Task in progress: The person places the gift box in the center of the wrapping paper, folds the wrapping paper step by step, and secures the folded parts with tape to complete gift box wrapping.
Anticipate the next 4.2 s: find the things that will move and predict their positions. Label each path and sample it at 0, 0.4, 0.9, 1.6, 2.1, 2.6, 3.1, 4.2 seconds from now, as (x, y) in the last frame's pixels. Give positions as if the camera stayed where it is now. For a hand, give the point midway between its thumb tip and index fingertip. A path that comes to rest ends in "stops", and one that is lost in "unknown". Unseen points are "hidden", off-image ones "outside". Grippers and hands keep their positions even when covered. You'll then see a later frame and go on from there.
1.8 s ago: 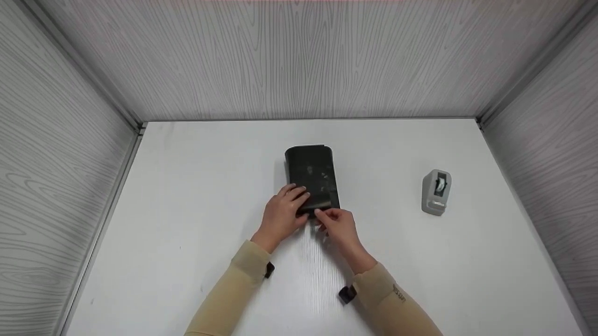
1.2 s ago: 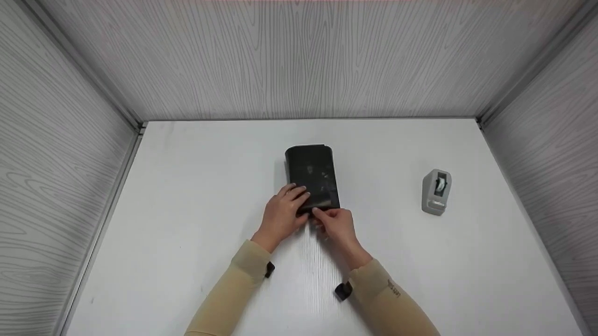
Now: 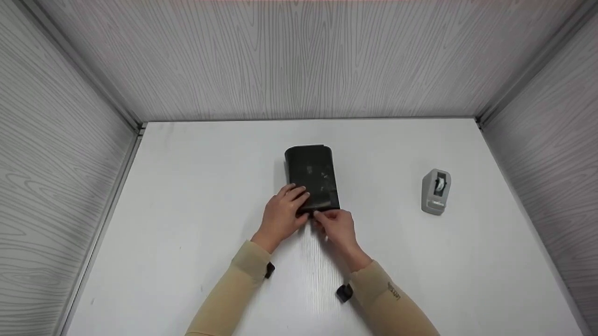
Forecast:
right hand: (312, 212) (312, 212) (312, 216) (315, 214) (315, 202) (315, 199) (315, 197) (329, 179)

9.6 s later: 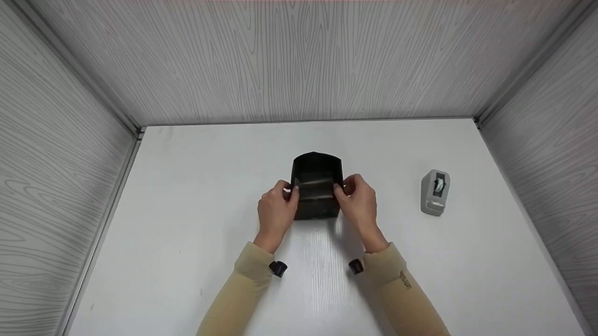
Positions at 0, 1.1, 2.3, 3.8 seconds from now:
right hand: (337, 181) (339, 182) (338, 175) (341, 164)

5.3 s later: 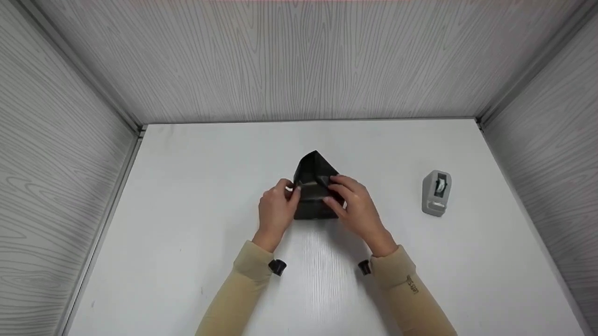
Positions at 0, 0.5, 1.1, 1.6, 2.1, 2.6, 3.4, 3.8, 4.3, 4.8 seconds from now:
right hand: (322, 188) (311, 189) (327, 190) (331, 196) (318, 189) (322, 186) (329, 194) (318, 185) (330, 180) (329, 170)

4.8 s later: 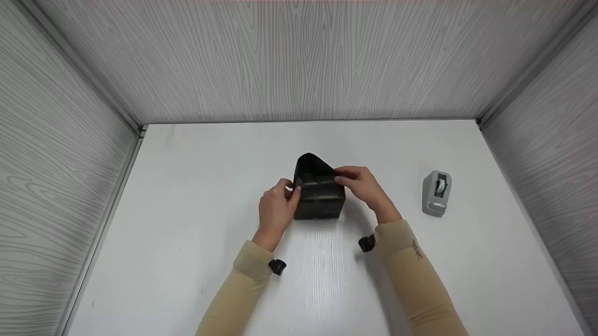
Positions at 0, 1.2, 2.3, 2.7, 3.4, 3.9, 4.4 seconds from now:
right hand: (329, 170) (326, 168) (314, 159) (313, 156) (325, 156) (322, 186) (319, 189)

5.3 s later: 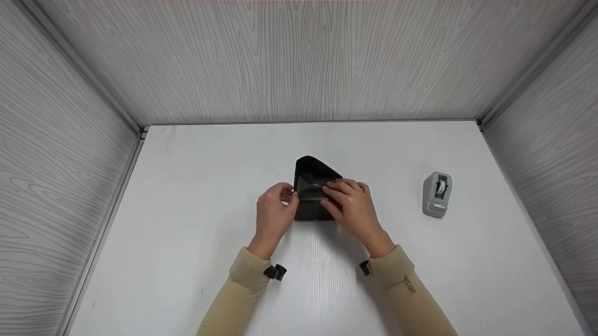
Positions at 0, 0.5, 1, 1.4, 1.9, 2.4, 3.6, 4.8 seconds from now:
left hand: (291, 187) (290, 187) (290, 184) (292, 175) (292, 175) (291, 179) (293, 164) (293, 173)

